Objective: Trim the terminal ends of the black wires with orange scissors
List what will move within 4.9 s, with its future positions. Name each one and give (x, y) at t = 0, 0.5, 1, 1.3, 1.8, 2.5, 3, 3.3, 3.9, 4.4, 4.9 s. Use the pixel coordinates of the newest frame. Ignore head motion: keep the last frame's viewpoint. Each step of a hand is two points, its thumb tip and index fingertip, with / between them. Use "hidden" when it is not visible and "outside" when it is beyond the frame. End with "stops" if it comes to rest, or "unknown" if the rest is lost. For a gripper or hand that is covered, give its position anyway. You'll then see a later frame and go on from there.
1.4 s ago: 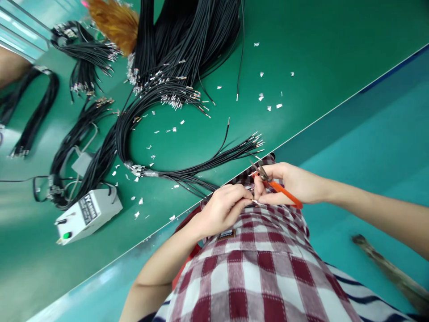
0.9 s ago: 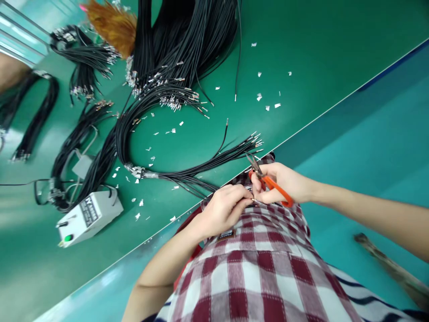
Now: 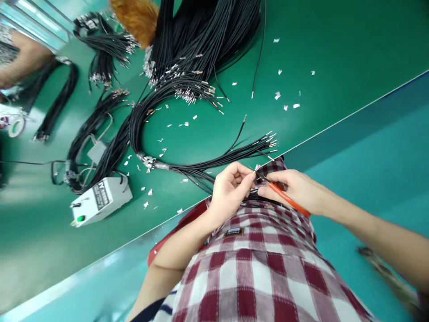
orange-handled scissors: (279, 191) (276, 190) (298, 180) (279, 178) (279, 175) (297, 179) (296, 174) (288, 171) stops
black wire with terminal end: (255, 172) (255, 172) (262, 179) (264, 187) (267, 197) (265, 184) (267, 185) (263, 186) (259, 175) stops
left hand: (260, 173)/(251, 178) (261, 172)/(251, 179) (262, 180)/(258, 186) (262, 187)/(264, 192) (264, 198)/(266, 202) (263, 189)/(266, 189) (261, 188)/(265, 190) (267, 184)/(261, 194) (259, 172)/(259, 180) (263, 175)/(257, 179) (262, 175)/(256, 179)
right hand: (256, 193)/(274, 197) (254, 187)/(277, 193) (271, 183)/(278, 180) (268, 182)/(274, 182) (271, 197)/(271, 186) (272, 185)/(279, 180) (268, 187)/(282, 177) (262, 177)/(276, 172) (263, 178)/(275, 177) (262, 173)/(277, 172) (261, 172)/(274, 171)

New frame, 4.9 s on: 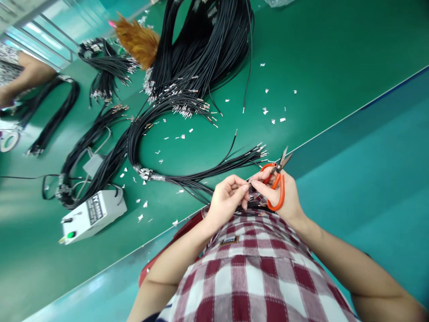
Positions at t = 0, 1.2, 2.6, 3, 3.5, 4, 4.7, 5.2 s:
orange-handled scissors: (277, 179) (266, 192) (298, 204) (295, 196) (297, 186) (301, 173) (285, 180) (280, 180)
black wire with terminal end: (250, 185) (235, 186) (258, 205) hidden hidden hidden hidden hidden
black wire with terminal end: hidden hidden hidden (234, 157) (237, 164) (266, 179) (256, 185) (254, 182)
left hand: (252, 184)/(247, 188) (235, 177)/(234, 184) (261, 206)/(260, 209) (234, 157)/(237, 159) (238, 165)/(238, 168) (261, 184)/(268, 184) (255, 188)/(260, 191) (253, 186)/(252, 185)
right hand: (251, 181)/(264, 180) (250, 190)/(259, 188) (284, 201)/(294, 202) (281, 192)/(295, 192) (282, 183)/(294, 188) (276, 172)/(284, 175) (264, 180)/(273, 179) (260, 180)/(269, 180)

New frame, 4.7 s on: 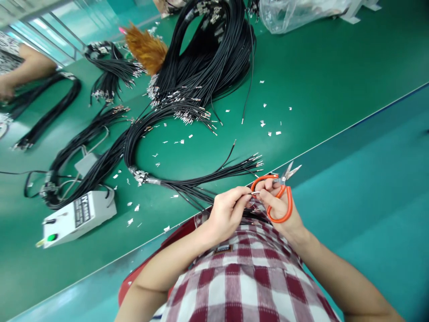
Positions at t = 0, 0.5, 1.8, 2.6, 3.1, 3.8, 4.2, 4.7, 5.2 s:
orange-handled scissors: (280, 191) (275, 190) (270, 188) (272, 187) (270, 188) (264, 203) (264, 199) (266, 207) (265, 208)
black wire with terminal end: (252, 193) (250, 191) (249, 193) (247, 192) (246, 191) (239, 188) (240, 188) (237, 189) (241, 190)
left hand: (251, 196)/(255, 199) (249, 194)/(248, 193) (250, 192)/(248, 200) (250, 193)/(243, 197) (248, 190)/(247, 200) (243, 186)/(243, 195) (245, 187)/(243, 197) (242, 189)/(241, 198) (242, 188)/(244, 197)
right hand: (259, 189)/(268, 189) (255, 189)/(264, 189) (255, 193)/(259, 190) (251, 187)/(261, 188) (248, 185)/(260, 187) (245, 207)/(260, 209) (246, 209)/(262, 208) (246, 208)/(265, 211) (250, 203)/(263, 204)

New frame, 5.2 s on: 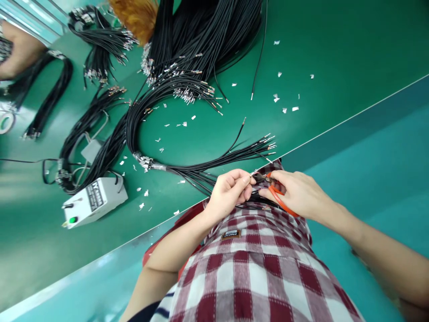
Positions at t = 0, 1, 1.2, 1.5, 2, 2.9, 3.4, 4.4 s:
orange-handled scissors: (277, 194) (280, 176) (281, 174) (283, 178) (277, 188) (294, 186) (297, 185) (287, 177)
black wire with terminal end: (252, 176) (253, 179) (254, 179) (255, 181) (259, 188) (257, 178) (266, 182) (260, 175)
left hand: (253, 174)/(254, 183) (256, 179)/(252, 187) (258, 181)/(252, 188) (260, 181)/(254, 189) (267, 186)/(258, 194) (260, 182)/(258, 184) (271, 186)/(258, 188) (263, 179)/(261, 173)
right hand: (261, 189)/(275, 190) (254, 179)/(267, 178) (255, 179)/(268, 175) (256, 179)/(271, 178) (272, 187)/(274, 189) (276, 185)/(283, 181) (269, 184)/(282, 185) (259, 179)/(273, 179)

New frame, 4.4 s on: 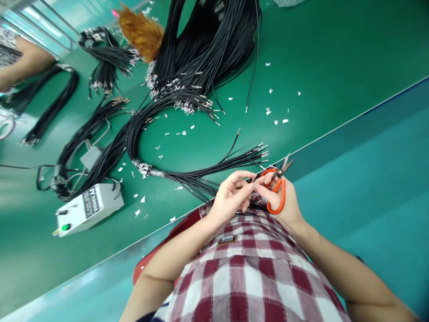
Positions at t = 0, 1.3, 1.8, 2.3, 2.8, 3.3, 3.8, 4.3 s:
orange-handled scissors: (278, 182) (271, 192) (265, 192) (267, 191) (267, 192) (297, 198) (296, 189) (300, 179)
black wire with terminal end: (253, 181) (251, 186) (245, 182) (247, 185) (247, 186) (261, 201) hidden hidden
black wire with terminal end: hidden hidden hidden hidden hidden hidden (227, 164) (266, 184)
left hand: (256, 184)/(255, 178) (252, 182)/(244, 187) (246, 179)/(239, 185) (249, 182)/(241, 188) (249, 182)/(243, 188) (263, 199)/(261, 203) (228, 164)/(229, 164) (258, 186)/(263, 186)
right hand: (253, 184)/(266, 185) (254, 187)/(261, 192) (256, 196)/(266, 191) (259, 192)/(271, 192) (260, 191)/(271, 193) (298, 182)/(289, 204) (293, 180)/(285, 195) (276, 177)/(275, 175)

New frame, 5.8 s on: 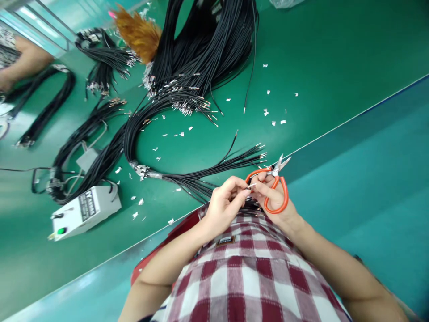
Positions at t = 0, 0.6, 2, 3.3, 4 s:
orange-handled scissors: (274, 182) (274, 181) (275, 180) (273, 199) (270, 197)
black wire with terminal end: (250, 187) (251, 187) (250, 189) (238, 179) (243, 182)
left hand: (250, 190)/(246, 193) (248, 189)/(248, 196) (252, 191)/(247, 195) (240, 178)/(241, 186) (245, 180)/(245, 189)
right hand: (254, 183)/(260, 181) (256, 184)/(261, 184) (253, 186)/(261, 182) (251, 195)/(263, 196) (248, 202)/(265, 205)

